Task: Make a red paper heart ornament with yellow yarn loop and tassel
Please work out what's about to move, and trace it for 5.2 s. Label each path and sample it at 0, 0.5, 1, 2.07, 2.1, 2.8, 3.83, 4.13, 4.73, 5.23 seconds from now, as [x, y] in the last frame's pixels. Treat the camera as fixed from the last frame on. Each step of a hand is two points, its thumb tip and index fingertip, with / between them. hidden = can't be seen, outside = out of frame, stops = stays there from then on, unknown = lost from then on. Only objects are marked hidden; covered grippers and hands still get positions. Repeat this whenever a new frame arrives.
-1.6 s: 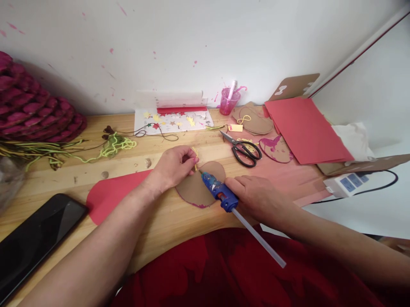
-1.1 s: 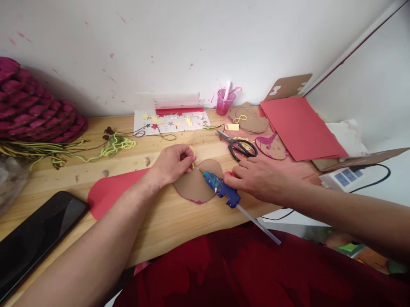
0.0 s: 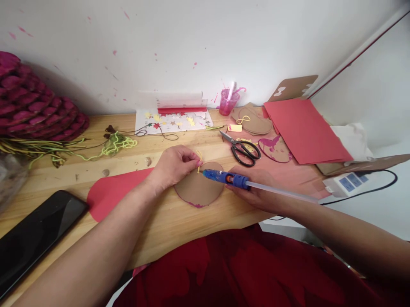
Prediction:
left hand: [203, 163]/[199, 165] [202, 163]/[199, 165] [202, 163]/[199, 165] [196, 168]/[199, 163] [195, 169]/[200, 164] [193, 170]/[201, 167] stops
right hand: [227, 184]/[233, 188] [228, 184]/[236, 189] [229, 188]/[225, 188] [229, 191]/[221, 189] [229, 191]/[221, 189] [232, 189]/[229, 190] [226, 182]/[227, 180] [225, 185]/[227, 183] [225, 188]/[227, 188] [224, 182]/[227, 184]

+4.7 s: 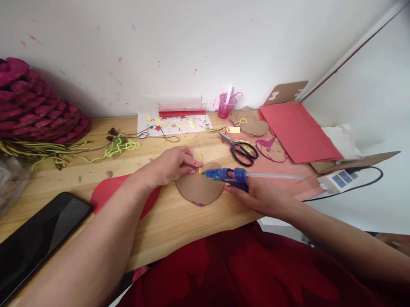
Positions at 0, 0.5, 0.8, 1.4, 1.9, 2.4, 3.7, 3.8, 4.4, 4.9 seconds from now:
blue hot glue gun: [229, 176] [229, 170] [228, 171] [226, 174] [230, 176] [232, 173] [232, 173] [231, 170] [231, 172] [232, 165]
left hand: [195, 169]/[202, 168] [193, 169]/[203, 167] [194, 169]/[203, 169] [194, 169]/[203, 168] [194, 169]/[203, 168] [193, 171]/[207, 161] stops
right hand: [227, 186]/[228, 186] [225, 181]/[228, 183] [225, 182]/[228, 184] [225, 182]/[225, 179] [227, 186]/[231, 189] [229, 184]/[228, 184] [228, 184]/[223, 182] [227, 182]/[223, 180] [227, 184]/[223, 181] [224, 179]/[238, 185]

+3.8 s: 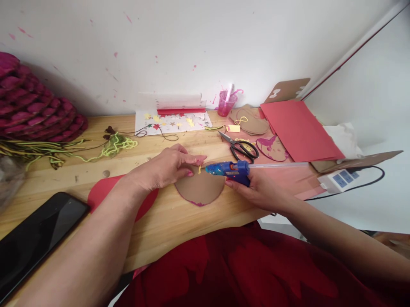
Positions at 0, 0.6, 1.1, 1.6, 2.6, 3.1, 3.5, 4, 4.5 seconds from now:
right hand: [227, 182]/[223, 180] [226, 184]/[222, 181] [224, 179]/[237, 185] [223, 177]/[242, 190] [223, 175]/[239, 186] [224, 171]/[233, 178] [226, 172]/[235, 179] [223, 173]/[231, 178] [222, 172]/[232, 178]

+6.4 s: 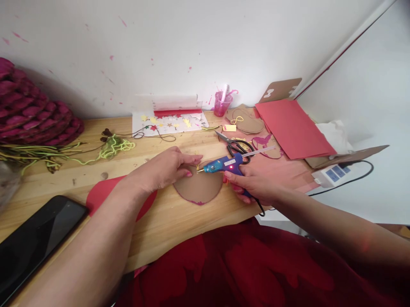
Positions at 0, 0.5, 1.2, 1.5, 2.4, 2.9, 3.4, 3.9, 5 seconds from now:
blue hot glue gun: [227, 164] [229, 166] [229, 166] [227, 164] [228, 165] [229, 165] [229, 164] [233, 168] [257, 154]
left hand: [189, 172]/[201, 158] [190, 172]/[201, 160] [189, 172]/[201, 159] [189, 172]/[201, 159] [190, 172]/[201, 160] [189, 172]/[200, 160] [188, 171]/[201, 159] [189, 170]/[201, 161] [215, 127]/[214, 127]
right hand: [222, 172]/[231, 179] [223, 174]/[232, 181] [224, 173]/[232, 180] [222, 172]/[231, 180] [223, 174]/[232, 179] [223, 173]/[230, 180] [226, 171]/[230, 180] [233, 178]/[232, 184] [257, 167]/[252, 173]

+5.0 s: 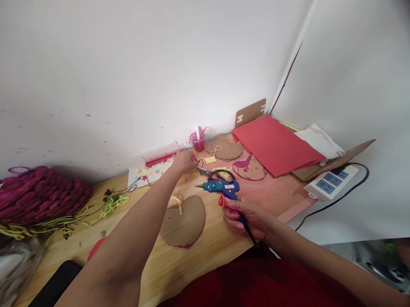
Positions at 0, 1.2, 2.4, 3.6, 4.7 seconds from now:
blue hot glue gun: [222, 188] [218, 196] [251, 185] [255, 187] [255, 187]
black-handled scissors: [217, 175] [217, 175] [217, 175] [219, 219] [221, 230]
yellow tassel with dark cord: [195, 161] [177, 237] [156, 255] [131, 211] [174, 190]
left hand: [195, 163]/[195, 163] [175, 246]/[178, 246] [160, 254]/[157, 250] [139, 204]/[141, 203] [182, 189]/[180, 189]
right hand: [224, 201]/[226, 206] [219, 208]/[220, 210] [264, 194]/[256, 177] [211, 248]/[212, 230] [236, 195]/[213, 241]

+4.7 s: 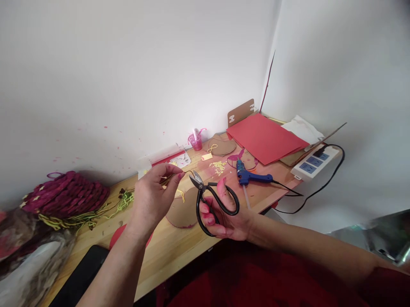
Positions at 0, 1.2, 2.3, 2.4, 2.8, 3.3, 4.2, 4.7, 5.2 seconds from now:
blue hot glue gun: [247, 176] [247, 176] [247, 176] [247, 176] [247, 176] [247, 175] [246, 172] [234, 194] [229, 201]
black-handled scissors: [213, 203] [210, 205] [211, 172] [209, 171] [205, 166] [206, 169] stops
yellow tassel with dark cord: [174, 176] [163, 183] [176, 188] [171, 195] [174, 210] [183, 222] [186, 231] stops
left hand: [180, 174]/[179, 175] [169, 179]/[165, 182] [183, 184]/[180, 187] [179, 190]/[176, 192] [173, 214]/[176, 213] [182, 231]/[186, 228] [183, 236]/[184, 234] [184, 233]/[183, 239] [186, 232]/[186, 235]
right hand: [223, 175]/[207, 212] [204, 184]/[204, 219] [200, 174]/[213, 181] [203, 176]/[212, 177] [205, 170]/[208, 164] unknown

